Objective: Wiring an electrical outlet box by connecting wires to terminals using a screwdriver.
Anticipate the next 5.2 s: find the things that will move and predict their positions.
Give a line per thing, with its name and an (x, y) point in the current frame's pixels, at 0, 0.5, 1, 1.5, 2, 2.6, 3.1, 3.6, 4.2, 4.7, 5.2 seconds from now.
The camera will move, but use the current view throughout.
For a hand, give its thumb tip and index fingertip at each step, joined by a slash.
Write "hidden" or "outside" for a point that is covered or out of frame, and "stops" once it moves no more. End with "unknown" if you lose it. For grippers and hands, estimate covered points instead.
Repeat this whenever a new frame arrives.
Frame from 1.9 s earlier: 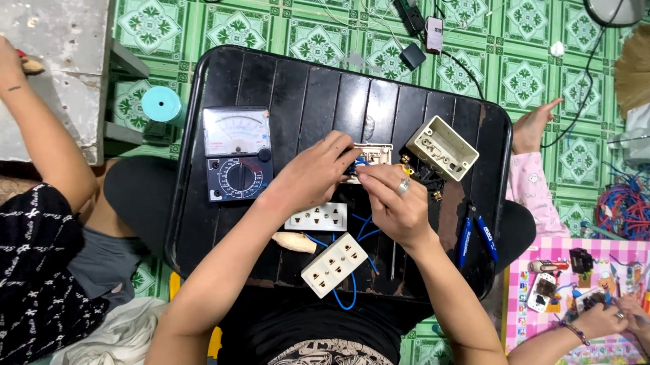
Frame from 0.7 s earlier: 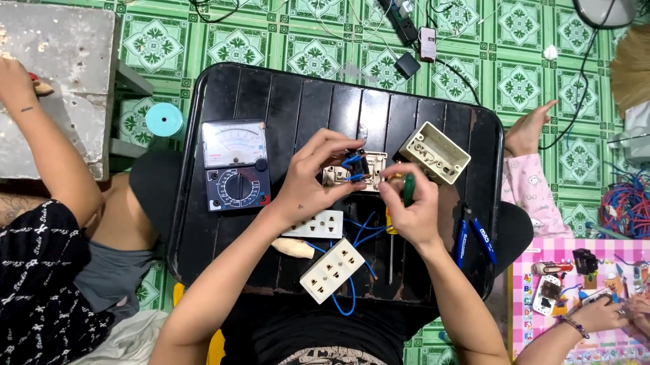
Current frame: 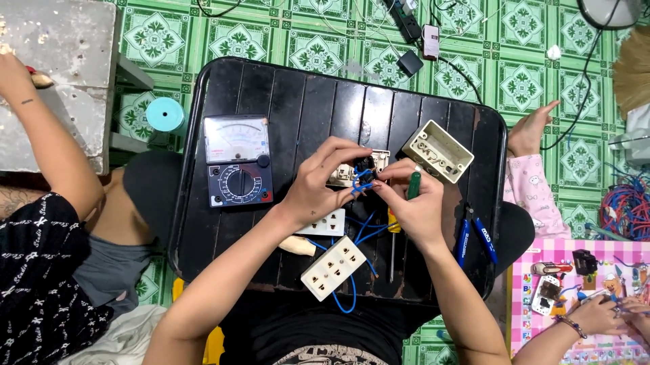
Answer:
green-handled screwdriver: (413, 187) (407, 200) (401, 194) (411, 198) (410, 185) (414, 192) (413, 185) (413, 184) (415, 201) (484, 178) (480, 172)
black socket module with blue wire: (364, 170) (365, 171) (364, 173) (368, 174) (364, 172) (364, 175) (367, 173) (367, 175) (367, 174) (359, 156) (359, 150)
short blue wire: (362, 188) (365, 182) (364, 183) (370, 184) (380, 188) (384, 189) (383, 194) (385, 192) (385, 190) (369, 163) (351, 142)
left hand: (372, 183)/(373, 149) (368, 183)/(369, 144) (365, 190)/(370, 146) (368, 196)/(369, 145) (369, 190)/(368, 148) (370, 192)/(369, 150) (371, 188)/(370, 151) (372, 192)/(367, 155) (371, 191)/(362, 150) (360, 175)/(346, 132) (353, 156)/(354, 127)
right hand: (373, 182)/(379, 177) (376, 182)/(372, 184) (371, 185)/(372, 187) (372, 187)/(374, 190) (370, 192)/(376, 179) (369, 193)/(376, 188) (373, 195)/(379, 180) (372, 186)/(380, 185) (371, 189)/(376, 185) (444, 159)/(447, 155) (448, 153)/(452, 149)

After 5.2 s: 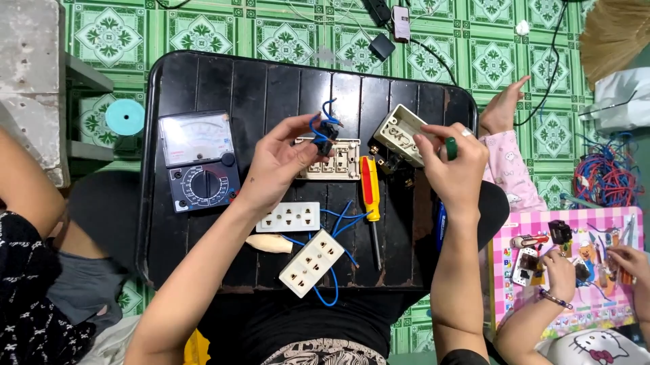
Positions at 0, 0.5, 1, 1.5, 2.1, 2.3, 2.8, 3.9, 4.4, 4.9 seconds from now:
green-handled screwdriver: (451, 149) (386, 201) (391, 211) (391, 208) (406, 186) (405, 185) (391, 190) (420, 188) (389, 207) (381, 213)
black socket module with blue wire: (325, 137) (339, 159) (354, 168) (352, 171) (357, 171) (354, 177) (346, 176) (322, 183) stops
short blue wire: (316, 130) (359, 128) (334, 141) (336, 145) (328, 179) (327, 182) (315, 183) (306, 184) (308, 185) (312, 186)
left hand: (318, 144)/(318, 114) (322, 152)/(338, 141) (340, 167)/(341, 166) (344, 170)/(343, 165) (348, 189)/(342, 173) (345, 191)/(340, 178) (341, 190)/(321, 129) (344, 184)/(337, 178) (336, 177)/(332, 178) (338, 179)/(336, 178)
right hand: (418, 133)/(422, 128) (352, 181)/(353, 176) (355, 171)/(358, 175) (358, 176)/(358, 179) (353, 185)/(365, 174) (356, 190)/(367, 180) (352, 190)/(357, 180) (444, 194)/(413, 193) (382, 206)/(380, 195) (367, 211)/(365, 213)

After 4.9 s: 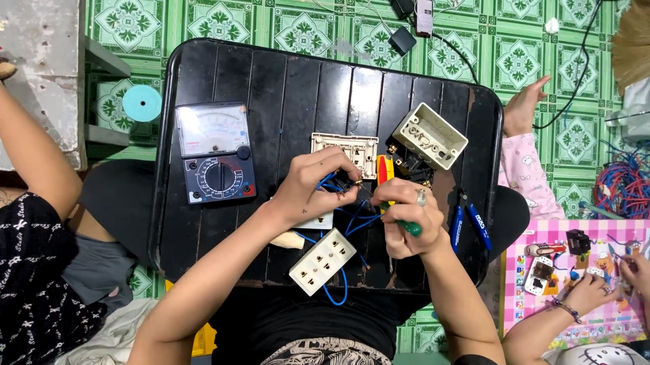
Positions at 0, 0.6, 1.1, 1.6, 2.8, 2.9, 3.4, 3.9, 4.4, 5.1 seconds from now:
green-handled screwdriver: (400, 219) (380, 222) (386, 210) (425, 187) (386, 189) (382, 189) (381, 194) (378, 189) (385, 185) (379, 196)
left hand: (356, 180)/(355, 179) (353, 176)/(352, 178) (352, 173)/(353, 176) (349, 176)/(355, 168) (351, 187)/(370, 161) (350, 186)/(368, 160) (349, 182)/(369, 156) (353, 185)/(366, 149) (352, 184)/(367, 141) (352, 192)/(368, 137)
right hand: (386, 216)/(382, 218) (363, 206)/(362, 204) (371, 202)/(374, 196) (412, 185)/(417, 162) (360, 185)/(360, 184) (354, 191)/(356, 184) (359, 184)/(356, 186) (362, 177)/(356, 183) (353, 183)/(358, 181) (368, 189)/(361, 197)

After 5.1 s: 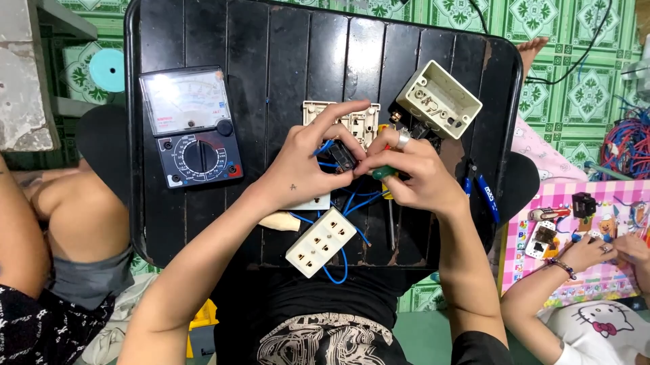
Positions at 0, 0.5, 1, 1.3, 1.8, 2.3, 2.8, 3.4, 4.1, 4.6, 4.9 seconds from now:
green-handled screwdriver: (383, 172) (390, 163) (383, 183) (386, 191) (453, 120) (421, 178) (428, 148) (387, 204) (474, 169) (473, 137) (467, 133)
black socket module with blue wire: (342, 156) (337, 153) (337, 154) (338, 153) (335, 148) (338, 157) (345, 146) (362, 150) (348, 133) (344, 120) (344, 130)
short blue wire: (326, 164) (322, 161) (322, 165) (322, 162) (318, 157) (321, 170) (344, 155) (366, 159) (431, 131) (419, 129) (422, 132)
left hand: (352, 168)/(371, 103) (347, 165)/(366, 106) (355, 172)/(366, 125) (348, 168)/(367, 123) (349, 159)/(361, 121) (353, 173)/(370, 134) (354, 161)/(362, 118) (359, 163)/(370, 126) (351, 144)/(344, 105) (339, 122)/(335, 100) (338, 122)/(348, 105)
right hand: (370, 164)/(362, 173) (355, 163)/(359, 157) (365, 168)/(358, 175) (363, 174)/(358, 179) (439, 107)/(436, 99) (394, 161)/(389, 161) (408, 134)/(408, 132) (368, 165)/(359, 172) (432, 150)/(443, 146) (436, 128)/(435, 126) (435, 130)/(436, 128)

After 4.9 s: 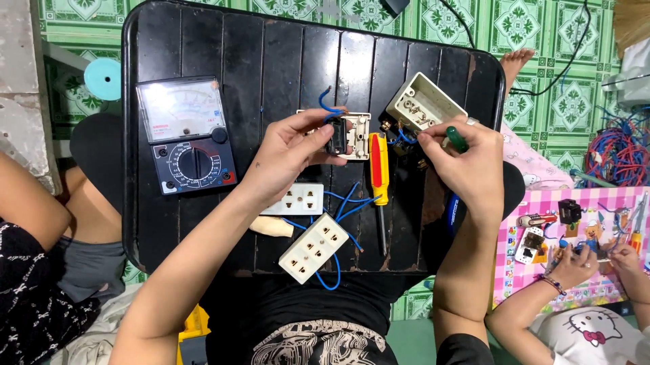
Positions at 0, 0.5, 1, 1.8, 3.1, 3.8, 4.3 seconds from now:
green-handled screwdriver: (455, 140) (446, 168) (406, 196) (409, 164) stops
black socket module with blue wire: (337, 136) (345, 156) (347, 168) (346, 156) (350, 151) (347, 148) (347, 146)
left hand: (332, 128)/(342, 112) (339, 149)/(353, 128) (344, 171)/(354, 151) (344, 157)/(355, 140) (347, 156)/(354, 142) (345, 152)/(352, 136) (344, 151)/(351, 135)
right hand: (425, 137)/(426, 134) (461, 171)/(444, 159) (427, 218)/(428, 201) (433, 167)/(422, 168) (420, 154)/(436, 134) (417, 151)/(440, 125) (421, 158)/(423, 136)

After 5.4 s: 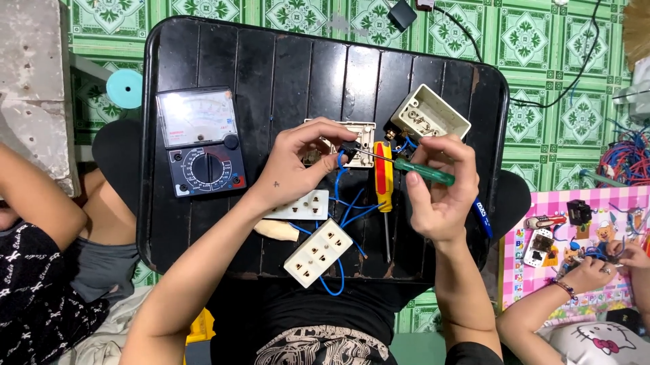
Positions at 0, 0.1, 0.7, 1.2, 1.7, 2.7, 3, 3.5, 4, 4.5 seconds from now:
green-handled screwdriver: (404, 165) (403, 165) (403, 165) (402, 164) (401, 162) (403, 199) (396, 201) (472, 155) (454, 144) (399, 193)
black socket module with blue wire: (349, 149) (349, 148) (348, 147) (349, 147) (349, 148) (358, 158) (356, 161) (343, 139) (360, 156) (357, 157)
left hand: (349, 154)/(355, 137) (348, 153)/(354, 136) (347, 152)/(353, 136) (345, 151)/(352, 135) (347, 153)/(355, 137) (355, 168)/(360, 144) (357, 171)/(362, 150) (342, 146)/(346, 115) (355, 158)/(366, 137) (348, 150)/(357, 135)
right hand: (411, 163)/(425, 136) (421, 162)/(419, 140) (422, 158)/(432, 122) (404, 157)/(444, 114) (407, 157)/(423, 125) (362, 177)/(372, 155) (369, 159)/(367, 160) (446, 126)/(447, 128) (430, 135)/(431, 117) (360, 173)/(368, 164)

